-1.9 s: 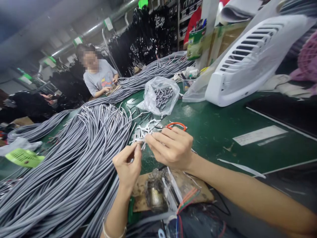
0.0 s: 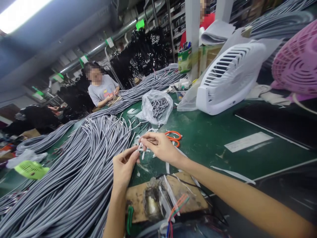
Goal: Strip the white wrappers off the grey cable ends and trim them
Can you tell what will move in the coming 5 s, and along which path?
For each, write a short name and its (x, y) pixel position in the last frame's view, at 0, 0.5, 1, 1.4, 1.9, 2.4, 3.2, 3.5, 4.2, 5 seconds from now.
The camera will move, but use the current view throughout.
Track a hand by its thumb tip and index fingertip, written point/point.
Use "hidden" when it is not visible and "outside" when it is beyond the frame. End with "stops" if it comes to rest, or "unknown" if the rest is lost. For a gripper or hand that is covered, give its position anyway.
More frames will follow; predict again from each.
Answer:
grey cable: (136, 151) (133, 150) (135, 151) (135, 151) (133, 152) (133, 154) (135, 155) (130, 154) (139, 159) (133, 154)
small dark blade tool: (151, 140) (151, 152) (151, 153) (153, 152) (152, 150) (149, 152) (149, 148) (150, 150) (149, 143) (144, 161)
left hand: (139, 151)/(140, 146) (134, 146)/(136, 147) (134, 147)/(137, 149) (139, 150)/(140, 148) (135, 153)/(136, 150) (135, 155)/(138, 152) (135, 155)/(138, 152) (130, 153)/(133, 152) (141, 158)/(146, 159) (135, 148)/(136, 153)
right hand: (137, 140)/(139, 143) (140, 147)/(140, 154) (140, 147)/(141, 155) (141, 147)/(142, 154) (142, 146)/(134, 144) (141, 150)/(132, 145) (139, 147)/(142, 156) (137, 146)/(137, 152) (138, 154)/(146, 156) (136, 161)/(135, 165)

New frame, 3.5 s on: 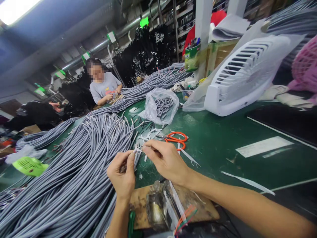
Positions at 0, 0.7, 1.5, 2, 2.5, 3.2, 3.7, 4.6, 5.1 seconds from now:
orange-handled scissors: (172, 139) (172, 139) (172, 139) (172, 139) (172, 139) (172, 139) (172, 139) (154, 144) (151, 161)
grey cable: (133, 155) (143, 161) (136, 155) (123, 158) (132, 160) (131, 163) (128, 160) (122, 155) (127, 160)
small dark blade tool: (156, 151) (154, 144) (149, 164) (151, 152) (148, 155) hidden hidden hidden hidden
left hand: (133, 154)/(136, 153) (145, 160)/(150, 161) (139, 149)/(139, 154) (130, 159)/(132, 157) (136, 162)/(138, 155) (134, 160)/(135, 160) unknown
right hand: (142, 147)/(141, 153) (143, 156)/(151, 158) (139, 163)/(139, 167) (143, 155)/(146, 161) (136, 159)/(137, 157) (135, 166)/(145, 175) (159, 155)/(160, 154) (148, 151)/(153, 144) (141, 165)/(153, 162)

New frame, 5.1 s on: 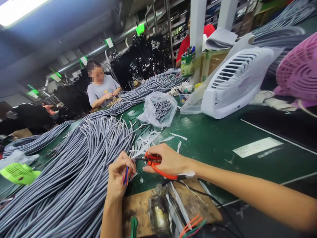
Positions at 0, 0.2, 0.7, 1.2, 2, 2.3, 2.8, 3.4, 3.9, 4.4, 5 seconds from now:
orange-handled scissors: (154, 163) (154, 163) (155, 150) (147, 148) (149, 149) (150, 148) (151, 150) (153, 148) (150, 160) (152, 165) (157, 146)
grey cable: (130, 163) (130, 163) (128, 158) (138, 155) (136, 153) (134, 160) (133, 160) (135, 160) (128, 159) (131, 162) (127, 154)
left hand: (134, 166)/(133, 169) (135, 170)/(137, 175) (133, 159)/(135, 154) (143, 156)/(142, 157) (139, 151)/(139, 148) (134, 150)/(134, 153) (133, 150)/(135, 151) (137, 153)/(134, 155) (129, 160)/(130, 166) (129, 169)/(139, 170) (135, 154)/(131, 148)
right hand: (144, 168)/(155, 165) (145, 171)/(157, 166) (143, 158)/(156, 154) (142, 153)/(143, 150) (142, 153)/(145, 150) (138, 154)/(146, 150) (138, 157)/(147, 153) (139, 153)/(148, 149) (139, 165)/(152, 162) (141, 168)/(152, 169) (151, 145)/(160, 148)

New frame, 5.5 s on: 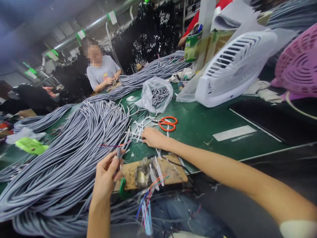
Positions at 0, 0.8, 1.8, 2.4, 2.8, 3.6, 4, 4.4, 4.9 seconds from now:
grey cable: hidden (109, 148) (128, 139) (125, 137) stops
small dark blade tool: hidden hidden (137, 129) (137, 140) stops
left hand: (119, 157)/(124, 153) (113, 147)/(114, 148) (129, 139)/(132, 139) (125, 138)/(129, 135) (125, 140)/(128, 136) (126, 141)/(128, 138) (125, 137)/(127, 136) (125, 139)/(126, 137) (125, 140)/(126, 137)
right hand: (144, 140)/(143, 140) (138, 131)/(138, 133) (124, 130)/(134, 136) (130, 136)/(132, 144) (130, 136)/(133, 145) (130, 137)/(131, 143) (129, 140)/(131, 146) (130, 136)/(131, 143) (129, 136)/(132, 145)

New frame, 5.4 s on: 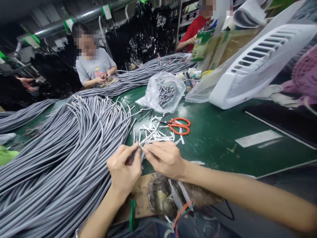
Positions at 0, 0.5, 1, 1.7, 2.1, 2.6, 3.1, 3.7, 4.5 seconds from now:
grey cable: (138, 149) (135, 148) (134, 145) (133, 144) (136, 145) (134, 144) (130, 144) (134, 150) (129, 144)
small dark blade tool: (154, 146) (155, 148) (155, 149) (155, 147) (154, 146) (155, 146) (153, 147) (154, 154) (151, 143)
left hand: (137, 149)/(140, 144) (136, 148)/(138, 144) (133, 148)/(136, 142) (132, 144)/(136, 142) (136, 149)/(139, 143) (135, 148)/(136, 142) (135, 143)/(137, 145) (135, 147)/(138, 147) (132, 144)/(130, 139)
right hand: (144, 149)/(143, 154) (143, 149)/(142, 154) (144, 142)/(144, 151) (145, 141)/(145, 149) (142, 143)/(145, 152) (143, 145)/(145, 155) (143, 140)/(144, 144) (142, 154)/(143, 157) (139, 149)/(139, 147)

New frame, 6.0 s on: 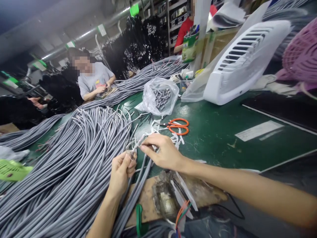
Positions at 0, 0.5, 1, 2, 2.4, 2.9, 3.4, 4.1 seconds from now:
grey cable: (133, 153) (133, 154) (121, 150) (135, 156) (135, 154) (138, 149) (132, 148) (138, 158)
small dark blade tool: (153, 147) (154, 150) (153, 152) (153, 156) (152, 151) (156, 144) (146, 148) (150, 138)
left hand: (133, 152)/(135, 160) (133, 152)/(135, 161) (131, 146)/(129, 154) (134, 153)/(139, 158) (136, 154)/(136, 149) (138, 150)/(140, 152) (133, 146)/(135, 152) (110, 146)/(113, 155)
right hand: (140, 146)/(141, 150) (140, 148)/(141, 153) (140, 181)/(139, 183) (140, 151)/(141, 154) (140, 148)/(139, 152) (143, 141)/(144, 148) (133, 156)/(138, 148) (142, 139)/(146, 143)

